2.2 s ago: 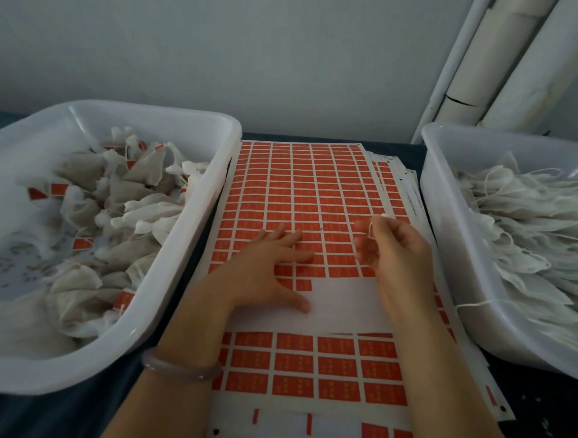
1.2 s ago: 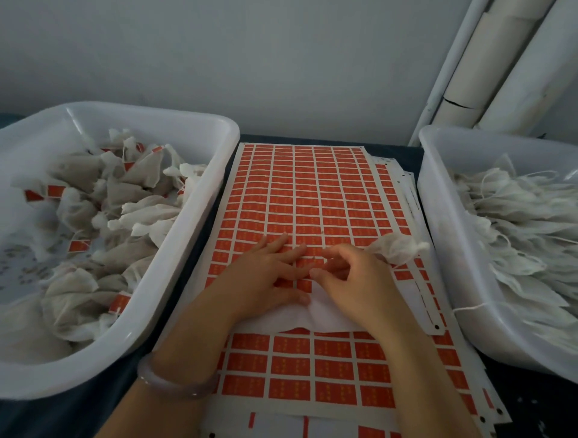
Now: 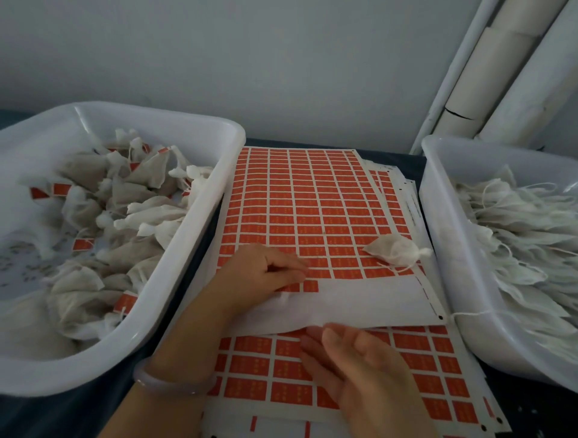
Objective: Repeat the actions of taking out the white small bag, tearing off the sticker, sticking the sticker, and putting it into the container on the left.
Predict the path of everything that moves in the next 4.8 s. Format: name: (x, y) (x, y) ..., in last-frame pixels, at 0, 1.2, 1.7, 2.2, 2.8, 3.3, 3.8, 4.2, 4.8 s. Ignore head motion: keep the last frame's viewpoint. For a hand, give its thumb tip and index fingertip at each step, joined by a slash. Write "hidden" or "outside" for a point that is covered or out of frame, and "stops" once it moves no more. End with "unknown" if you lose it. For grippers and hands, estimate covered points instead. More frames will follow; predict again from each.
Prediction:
small white drawstring bag: (396, 250) (396, 250) (396, 250) (396, 250) (396, 250) (396, 250) (396, 250) (390, 237) (315, 252)
red sticker label: (310, 286) (316, 284) (315, 282) (315, 278) (317, 267) (319, 256) (327, 257) (334, 258) (345, 260)
left hand: (306, 276)/(318, 266) (325, 289)/(325, 279) (318, 279)/(321, 283) (326, 278)/(322, 283) (294, 239)/(295, 253) (312, 236)/(318, 245) (415, 219)/(447, 200) (397, 229)/(423, 216) (312, 221)/(317, 222)
right hand: (317, 342)/(311, 328) (320, 299)/(319, 290) (318, 302)/(315, 293) (316, 301)/(317, 291) (322, 332)/(305, 360) (313, 263)/(302, 264) (338, 254)/(339, 248) (331, 262)/(328, 253) (344, 255)/(340, 252)

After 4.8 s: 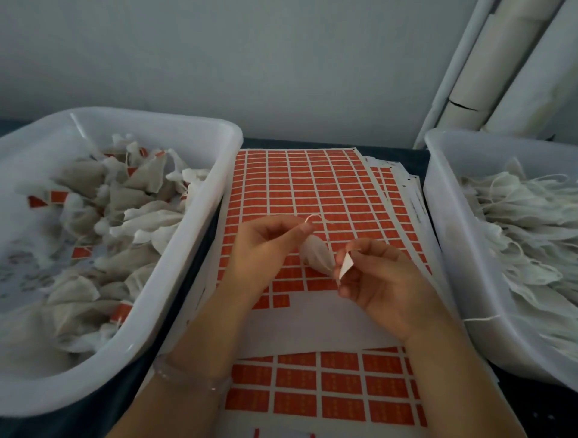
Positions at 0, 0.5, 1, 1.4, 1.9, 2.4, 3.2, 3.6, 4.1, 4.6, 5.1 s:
small white drawstring bag: (317, 254) (311, 275) (312, 283) (328, 297) stops
red sticker label: (346, 265) (340, 250) (345, 244) (346, 246) (348, 245) (347, 245) (342, 241) stops
left hand: (312, 222)/(317, 224) (310, 235)/(317, 230) (315, 248)/(331, 226) (337, 275)/(353, 226) (339, 276)/(352, 227) (337, 275)/(355, 225) (330, 236)/(334, 227) (330, 240)/(335, 230) (330, 240)/(336, 228) (332, 240)/(341, 229) (335, 240)/(339, 229)
right hand: (346, 257)/(341, 255) (344, 252)/(339, 246) (351, 248)/(343, 240) (349, 249)/(342, 234) (340, 242)/(346, 233) (340, 241)/(355, 230) (336, 240)/(344, 229) (335, 243)/(341, 233) (341, 239)/(352, 224) (344, 240)/(349, 233) (337, 242)/(352, 232)

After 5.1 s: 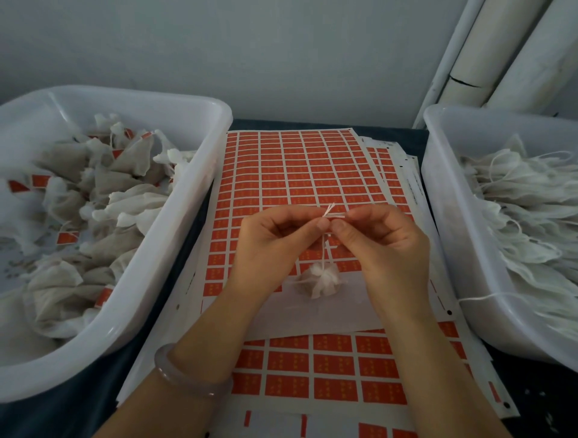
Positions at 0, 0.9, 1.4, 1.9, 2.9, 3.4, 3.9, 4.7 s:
small white drawstring bag: (321, 278) (283, 236) (162, 178) (164, 173) stops
red sticker label: (331, 221) (269, 212) (178, 136) (181, 159) stops
small white drawstring bag: hidden hidden hidden hidden (373, 184) (299, 231) (291, 246) (304, 242)
left hand: (327, 219)/(331, 208) (222, 170)/(257, 174) unknown
right hand: (329, 222)/(344, 211) (263, 212)/(286, 223) (158, 131)/(184, 147) (408, 139)/(401, 149) (378, 121)/(383, 116) (327, 210)/(312, 207) (352, 198)/(343, 214) (319, 217)/(305, 229)

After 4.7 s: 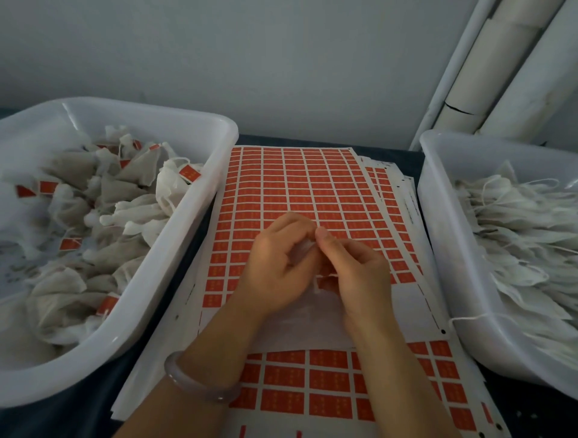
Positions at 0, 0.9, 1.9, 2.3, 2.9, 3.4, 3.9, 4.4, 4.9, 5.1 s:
small white drawstring bag: (304, 257) (312, 251) (298, 272) (307, 266) (334, 287) (319, 283) (313, 280) (312, 282) (317, 284) (317, 284)
left hand: (320, 237)/(328, 240) (320, 252)/(323, 241) (312, 236)/(314, 245) (316, 237)/(330, 240) (332, 256)/(333, 266) (322, 240)/(333, 245) (321, 239)/(329, 244) (316, 243)/(329, 236) (318, 249)/(336, 249) (320, 249)/(337, 245)
right hand: (320, 234)/(306, 245) (319, 248)/(315, 260) (296, 267)/(294, 265) (312, 256)/(315, 252) (332, 240)/(334, 243) (319, 246)/(314, 231) (316, 245)/(314, 244) (324, 248)/(324, 249) (312, 244)/(319, 248) (319, 246)/(318, 243)

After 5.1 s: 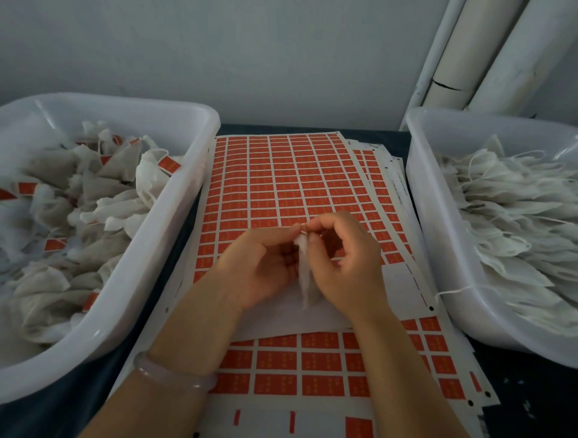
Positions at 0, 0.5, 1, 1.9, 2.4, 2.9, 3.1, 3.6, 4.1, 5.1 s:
small white drawstring bag: (304, 268) (305, 270) (302, 267) (311, 262) (298, 269) (307, 262) (304, 267) (271, 288) (336, 241) (333, 245)
left hand: (306, 233)/(323, 229) (308, 227)/(320, 237) (302, 222)/(316, 233) (318, 236)/(322, 215) (303, 233)/(305, 239) (315, 231)/(314, 223) (312, 228)/(309, 229) (288, 243)/(285, 254) (288, 310)/(295, 243) (289, 298)/(298, 251)
right hand: (303, 230)/(304, 228) (314, 231)/(317, 236) (306, 230)/(307, 231) (320, 213)/(320, 214) (322, 213)/(319, 223) (341, 207)/(330, 221) (338, 209)/(315, 211) (321, 214)/(314, 227) (388, 201)/(374, 204) (299, 254)/(302, 256)

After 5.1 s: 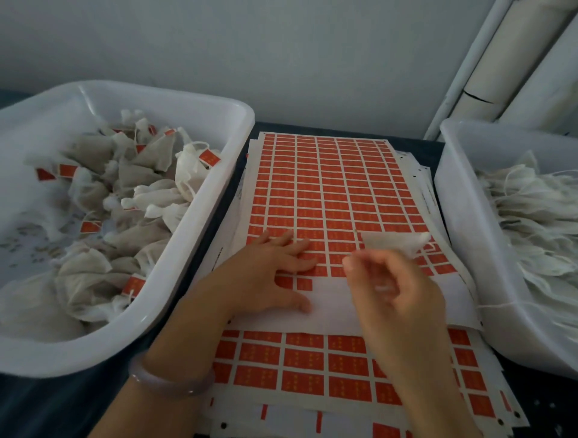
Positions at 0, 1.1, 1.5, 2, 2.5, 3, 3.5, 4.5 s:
red sticker label: (304, 284) (304, 284) (307, 283) (300, 283) (302, 281) hidden hidden (326, 247)
left hand: (314, 299)/(325, 253) (317, 291)/(324, 271) (320, 289)/(324, 270) (315, 288)/(317, 285) (312, 277)/(313, 279) (309, 274)/(308, 280) (299, 262)/(297, 269) (311, 234)/(317, 238)
right hand: (341, 256)/(340, 258) (326, 295)/(332, 273) (313, 301)/(325, 270) (313, 305)/(313, 273) (312, 307)/(306, 284) (309, 308)/(306, 283) (318, 310)/(315, 282) (322, 244)/(302, 247)

